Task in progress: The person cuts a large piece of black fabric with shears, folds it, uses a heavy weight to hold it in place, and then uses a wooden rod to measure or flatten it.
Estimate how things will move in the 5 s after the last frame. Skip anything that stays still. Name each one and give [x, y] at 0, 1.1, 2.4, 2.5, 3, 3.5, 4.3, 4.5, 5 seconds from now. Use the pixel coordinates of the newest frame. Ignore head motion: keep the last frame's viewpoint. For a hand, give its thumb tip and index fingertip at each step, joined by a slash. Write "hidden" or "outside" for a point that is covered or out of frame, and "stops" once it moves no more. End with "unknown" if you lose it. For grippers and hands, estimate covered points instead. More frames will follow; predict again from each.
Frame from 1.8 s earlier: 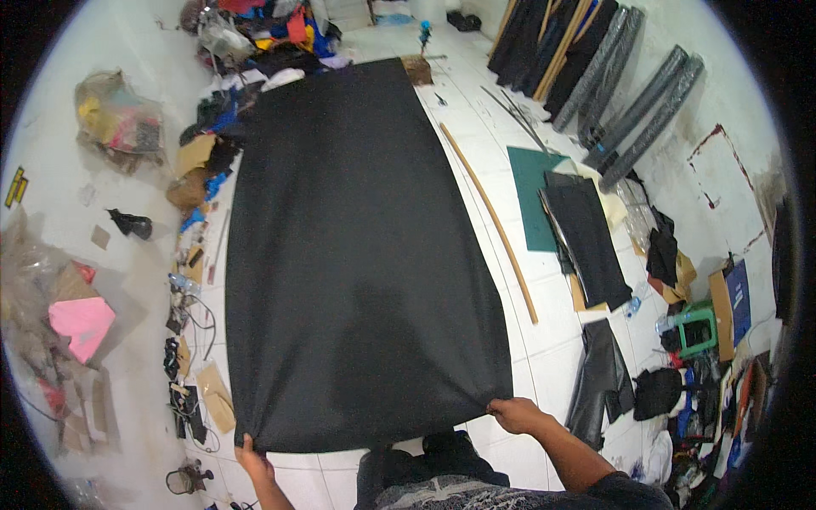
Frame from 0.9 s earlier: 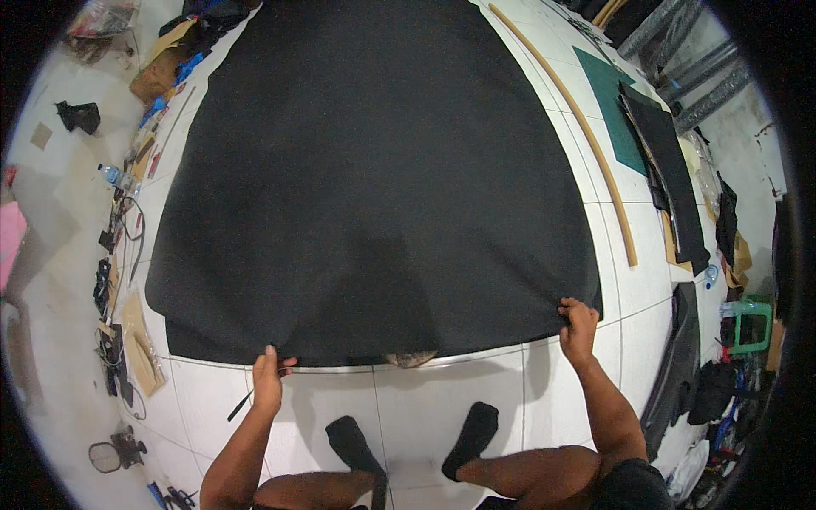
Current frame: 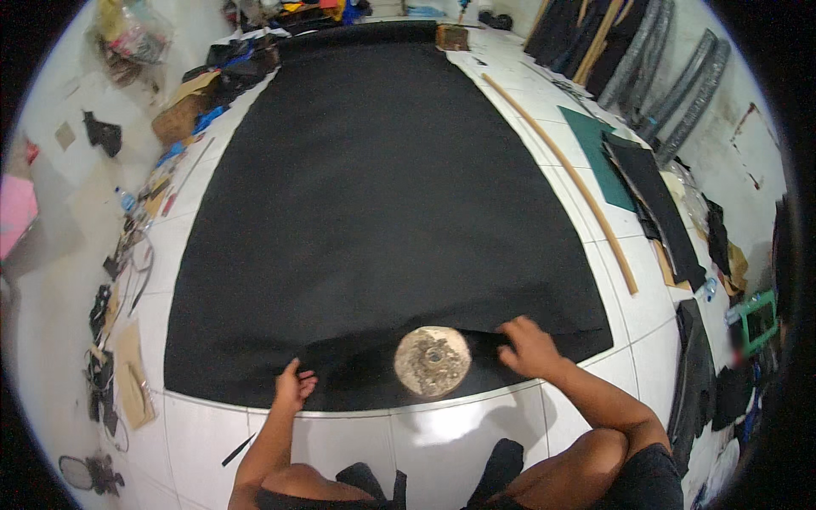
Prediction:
large black fabric sheet: [380, 210] [406, 258] [459, 246] [461, 247] [460, 245] [456, 251] [450, 252] [444, 268] [407, 300]
round reddish weight: [432, 361] [461, 457] stops
left hand: [296, 361]/[308, 371] [307, 365]/[311, 369] [264, 387]/[269, 399] [267, 389]/[272, 402] [270, 392]/[274, 404] [268, 394]/[272, 401] [271, 396]/[276, 404] [270, 395]/[273, 402] [278, 398]/[279, 403]
right hand: [504, 356]/[505, 331] [460, 478]/[453, 451] [601, 346]/[598, 355] [602, 345]/[599, 355] [606, 344]/[608, 352] [608, 340]/[609, 342] [607, 341]/[609, 343] [608, 341]/[609, 343] [529, 378]/[532, 364]

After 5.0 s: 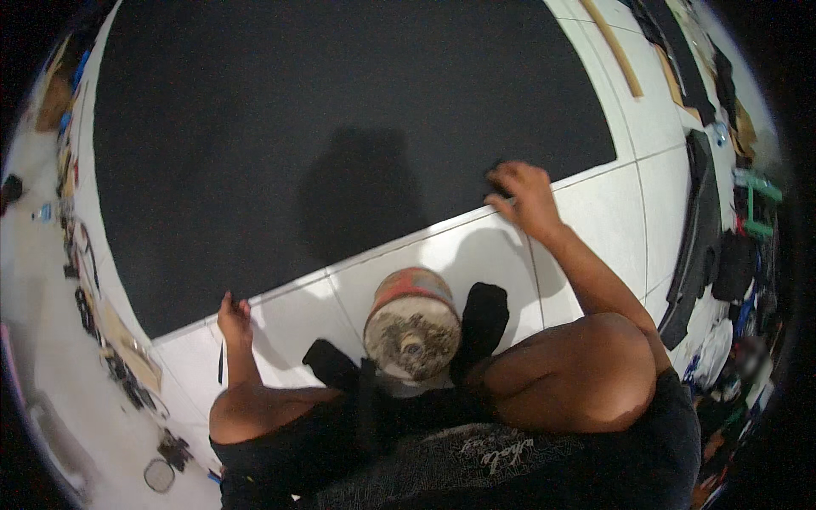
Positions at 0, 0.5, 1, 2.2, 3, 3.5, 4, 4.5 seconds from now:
large black fabric sheet: [325, 115] [274, 134] [227, 164] [244, 31] stops
round reddish weight: [412, 326] [412, 326] [412, 326] [365, 180] [356, 177] stops
left hand: [226, 294]/[230, 298] [233, 286]/[241, 292] [215, 299]/[211, 308] [268, 305]/[250, 268] [132, 457]/[133, 442] [651, 87]/[613, 90] unknown
right hand: [503, 195]/[505, 174] [476, 209]/[466, 195] [473, 211]/[464, 190] [363, 195]/[370, 167] [697, 393]/[691, 395] unknown

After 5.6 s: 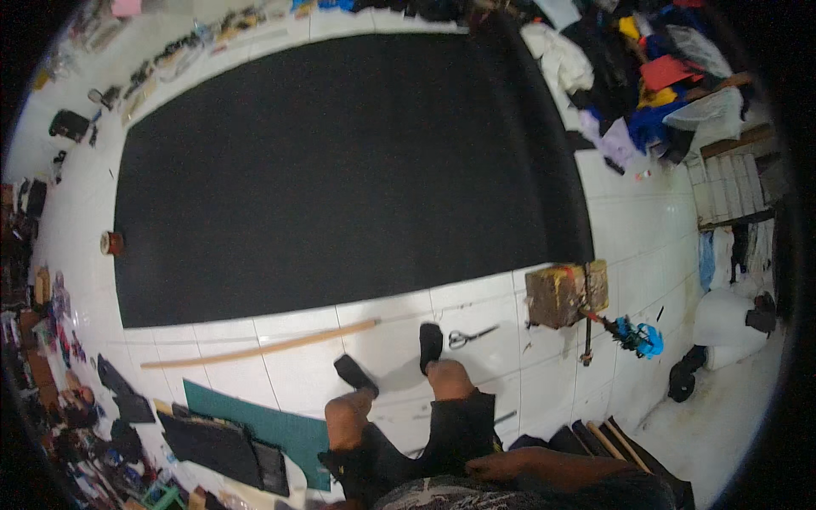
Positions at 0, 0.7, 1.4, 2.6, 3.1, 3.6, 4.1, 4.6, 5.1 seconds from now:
long wooden rod: [259, 349] [294, 344] [295, 345] [267, 275] [293, 215] [388, 182] [363, 195] [237, 283] [228, 267]
left hand: [348, 486]/[348, 477] [290, 358]/[288, 350] [296, 315]/[294, 305] [280, 309]/[263, 305] [282, 312]/[262, 306] [281, 312]/[263, 306] [280, 315]/[260, 311] stops
right hand: [470, 476]/[465, 475] [416, 291]/[410, 283] [419, 286]/[412, 280] [380, 295]/[374, 279] [381, 262]/[380, 245] [435, 258]/[443, 246] [417, 263]/[425, 247] [339, 281]/[327, 264] [330, 242]/[319, 228]

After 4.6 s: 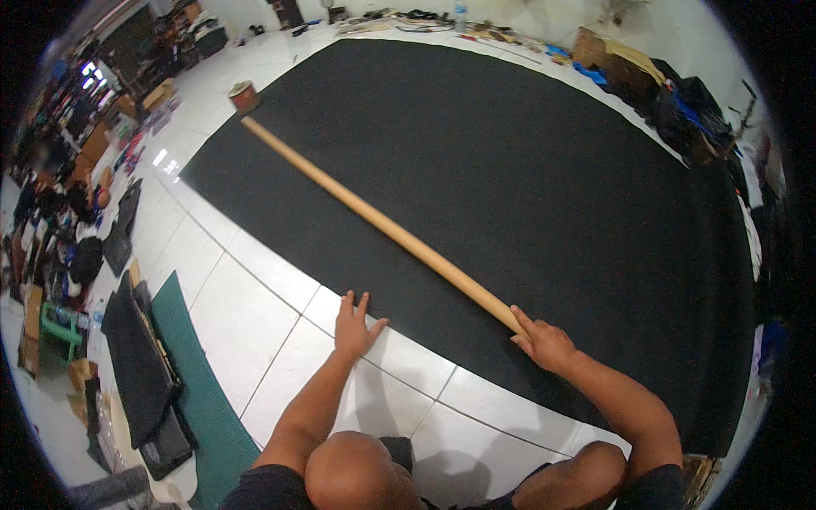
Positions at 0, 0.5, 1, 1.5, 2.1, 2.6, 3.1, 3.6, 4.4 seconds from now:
long wooden rod: [380, 222] [381, 201] [494, 147] [640, 266] [485, 237] [337, 346] [340, 366] stops
black-handled shears: hidden hidden hidden hidden hidden hidden hidden [580, 490] [565, 463]
left hand: [385, 322]/[364, 295] [389, 329]/[370, 302] [382, 329]/[362, 300] [381, 324]/[363, 299] [376, 326]/[370, 320] [379, 360]/[377, 370] [389, 322]/[386, 300] [559, 415]/[572, 400] [568, 421]/[575, 412]
right hand: [516, 342]/[517, 308] [534, 286]/[532, 259] [527, 205]/[535, 194] [617, 429]/[634, 415] [555, 401]/[570, 373] [511, 439]/[516, 409] [580, 488]/[586, 494] [546, 497]/[549, 507] [540, 491]/[534, 494]

